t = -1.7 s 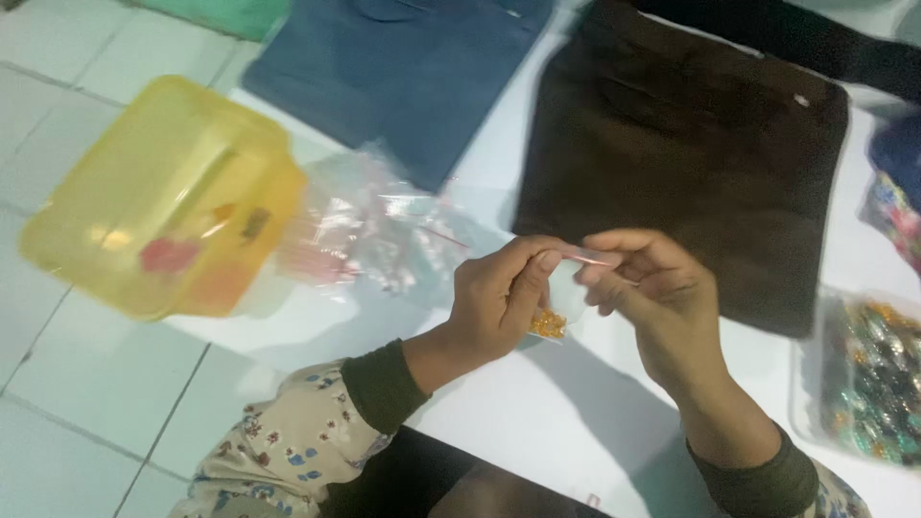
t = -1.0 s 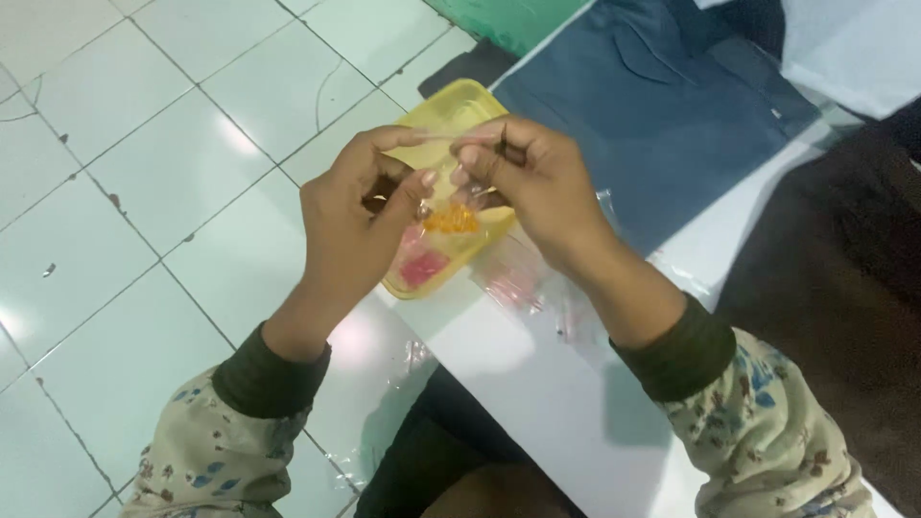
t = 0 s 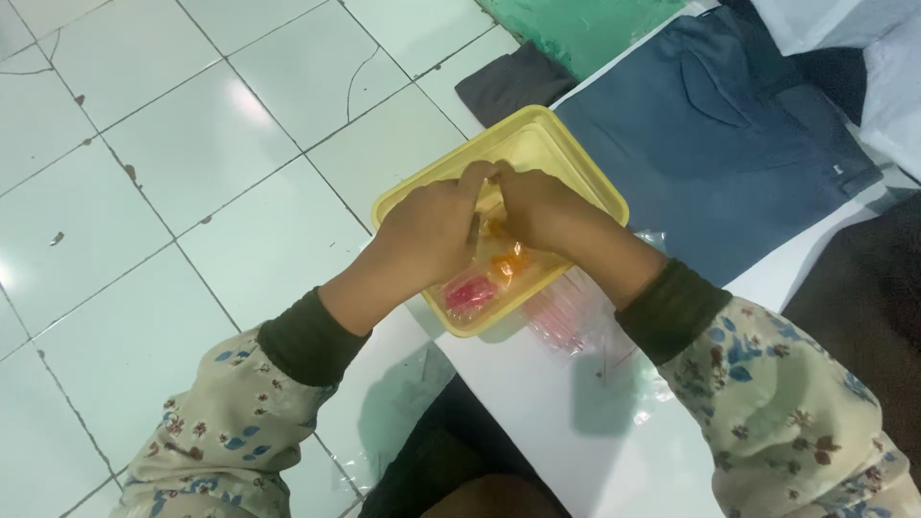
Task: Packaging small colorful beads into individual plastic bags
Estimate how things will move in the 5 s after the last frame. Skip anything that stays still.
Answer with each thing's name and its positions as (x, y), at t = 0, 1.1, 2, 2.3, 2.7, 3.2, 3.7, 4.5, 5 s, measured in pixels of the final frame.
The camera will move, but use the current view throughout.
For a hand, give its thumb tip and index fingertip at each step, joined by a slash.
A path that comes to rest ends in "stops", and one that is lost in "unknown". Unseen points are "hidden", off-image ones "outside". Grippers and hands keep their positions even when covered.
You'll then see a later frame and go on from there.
small zip bag filled with amber beads: (504, 248) (561, 275) hidden hidden hidden hidden hidden hidden hidden
left hand: (473, 225)/(488, 184) (621, 337)/(636, 295) outside outside outside outside outside outside outside
right hand: (496, 237)/(501, 184) (665, 282)/(670, 262) outside outside outside outside outside outside outside

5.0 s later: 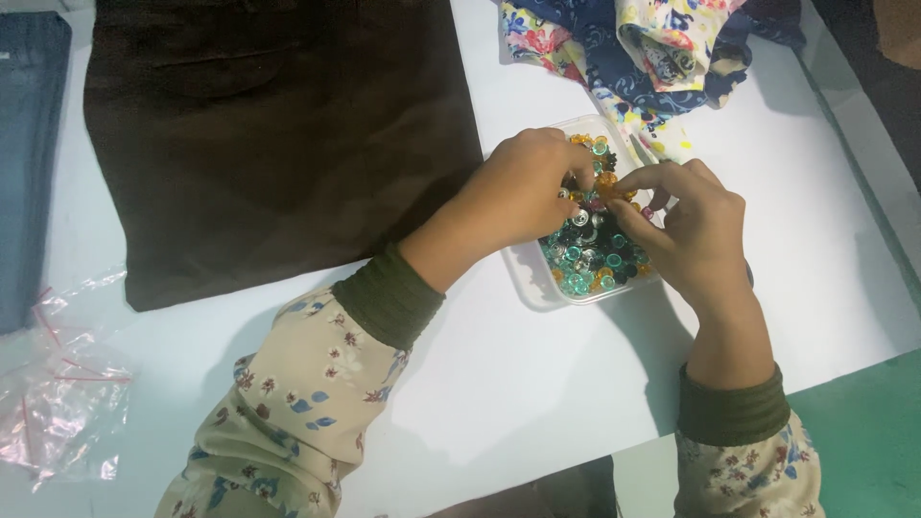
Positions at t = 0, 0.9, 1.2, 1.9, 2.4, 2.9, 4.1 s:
amber bead: hidden (447, 250) (328, 308) (292, 306) stops
amber bead: hidden hidden (360, 317) (312, 295) stops
left hand: (571, 203)/(582, 188) (433, 261)/(431, 253) (319, 324)/(313, 316) (288, 327)/(280, 301) (459, 251)/(468, 236) (590, 176)/(592, 174) (601, 171)/(603, 165)
right hand: (612, 199)/(622, 182) (491, 265)/(498, 258) (350, 326)/(350, 311) (314, 309)/(306, 293) (544, 157)/(537, 136) (626, 195)/(595, 170) (627, 167)/(619, 154)

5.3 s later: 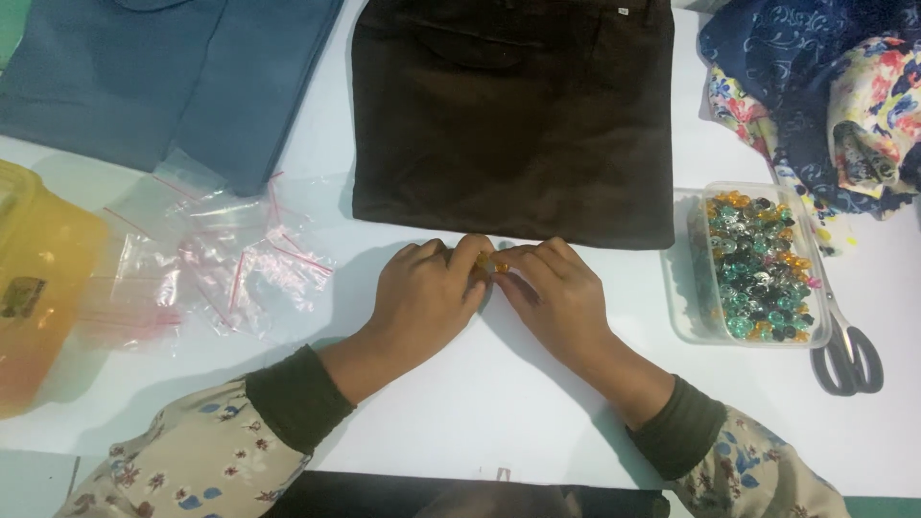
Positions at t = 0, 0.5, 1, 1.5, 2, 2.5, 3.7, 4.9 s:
left hand: (477, 283)/(482, 247) (492, 285)/(488, 265) (740, 240)/(752, 237) (717, 204)/(727, 207) (730, 200)/(737, 204) (738, 205)/(757, 206) (481, 302)/(487, 276) (693, 246)/(721, 234)
right hand: (501, 268)/(498, 259) (508, 277)/(508, 263) (806, 216)/(799, 197) (828, 275)/(786, 242) (819, 255)/(800, 235) (783, 221)/(772, 209) (494, 292)/(494, 270) (788, 230)/(772, 214)

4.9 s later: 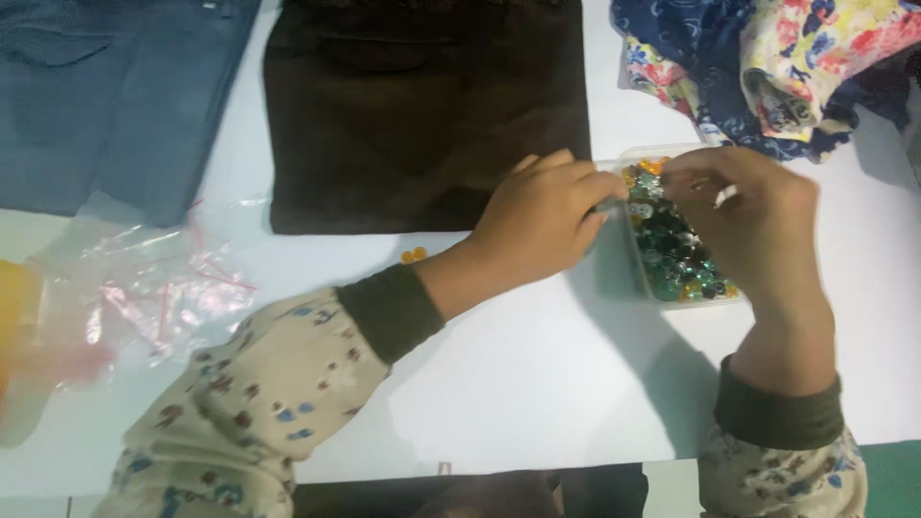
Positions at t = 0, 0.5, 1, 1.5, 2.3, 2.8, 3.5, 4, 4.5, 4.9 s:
left hand: (598, 215)/(621, 198) (659, 165)/(673, 169) (673, 166)/(702, 158) (685, 173)/(686, 170) (709, 164)/(709, 152) (471, 277)/(456, 275) (397, 312)/(398, 300) (320, 358)/(311, 338) (164, 349)/(145, 319) (174, 329)/(158, 305)
right hand: (686, 185)/(665, 171) (736, 214)/(703, 185) (733, 195)/(728, 175) (724, 207)/(704, 184) (731, 164)/(727, 151) (499, 273)/(494, 267) (421, 302)/(410, 292) (359, 324)/(340, 322) (191, 347)/(168, 284) (211, 309)/(163, 278)

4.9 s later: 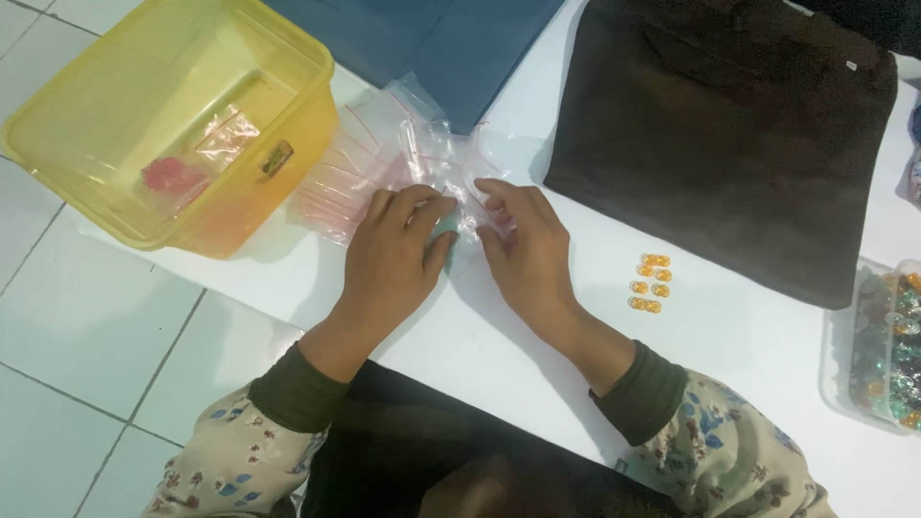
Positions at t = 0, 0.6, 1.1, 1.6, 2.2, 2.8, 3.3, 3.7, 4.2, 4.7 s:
small clear zip bag with red seal: (460, 213) (482, 228) (678, 211) (719, 227) (678, 268) (686, 254) (683, 256) (694, 266) (696, 260) (712, 245)
left hand: (448, 230)/(451, 203) (474, 215)/(481, 192) (678, 197)/(683, 197) (714, 226)/(692, 222) (715, 305)/(675, 251) (693, 282)/(695, 218) (705, 257)/(709, 238) (707, 273)/(707, 264) (706, 259)/(690, 249) (711, 283)/(714, 212)
right hand: (485, 227)/(480, 183) (491, 222)/(511, 165) (688, 202)/(744, 148) (722, 235)/(748, 205) (673, 266)/(683, 257) (689, 263)/(698, 255) (685, 267)/(699, 258) (700, 254)/(701, 251) (701, 255)/(713, 251) (701, 260)/(698, 253)

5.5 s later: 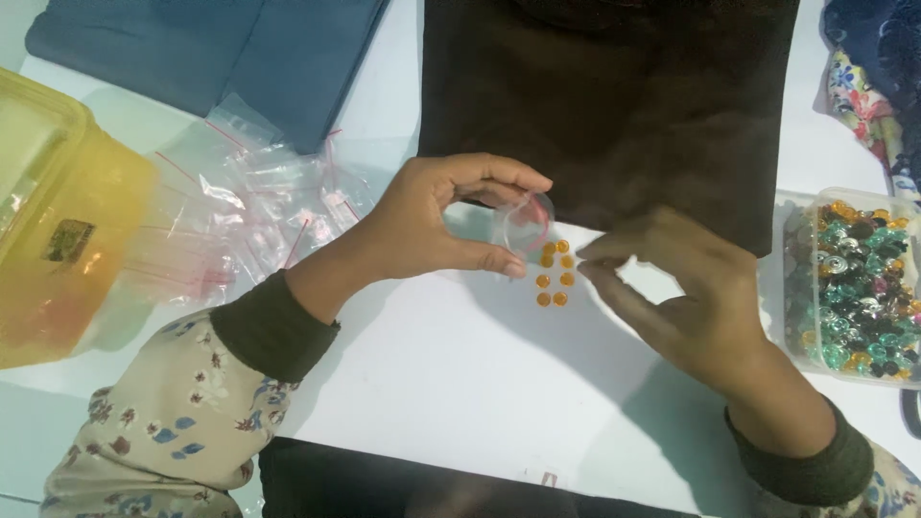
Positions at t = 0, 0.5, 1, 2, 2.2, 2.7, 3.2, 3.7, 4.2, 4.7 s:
small clear zip bag with red seal: (524, 227) (516, 244) (541, 272) (537, 260) (538, 273) (524, 237) (527, 242) (539, 260) (527, 242) (544, 281)
amber bead: (560, 299) (560, 300) (545, 279) hidden hidden hidden hidden hidden hidden hidden
left hand: (523, 276)/(541, 185) (520, 293)/(535, 208) (543, 325)/(566, 237) (538, 310)/(557, 225) (545, 325)/(570, 236) (528, 285)/(540, 197) (531, 288)/(544, 204) (541, 305)/(557, 219) (533, 285)/(542, 200) (551, 330)/(574, 241)
right hand: (583, 263)/(587, 257) (572, 313)/(563, 298) (565, 293)/(561, 263) (577, 296)/(585, 281) (565, 290)/(574, 264) (543, 285)/(533, 272) (556, 287)/(554, 280) (597, 253)/(600, 261) (581, 295)/(573, 286) (565, 293)/(569, 262)

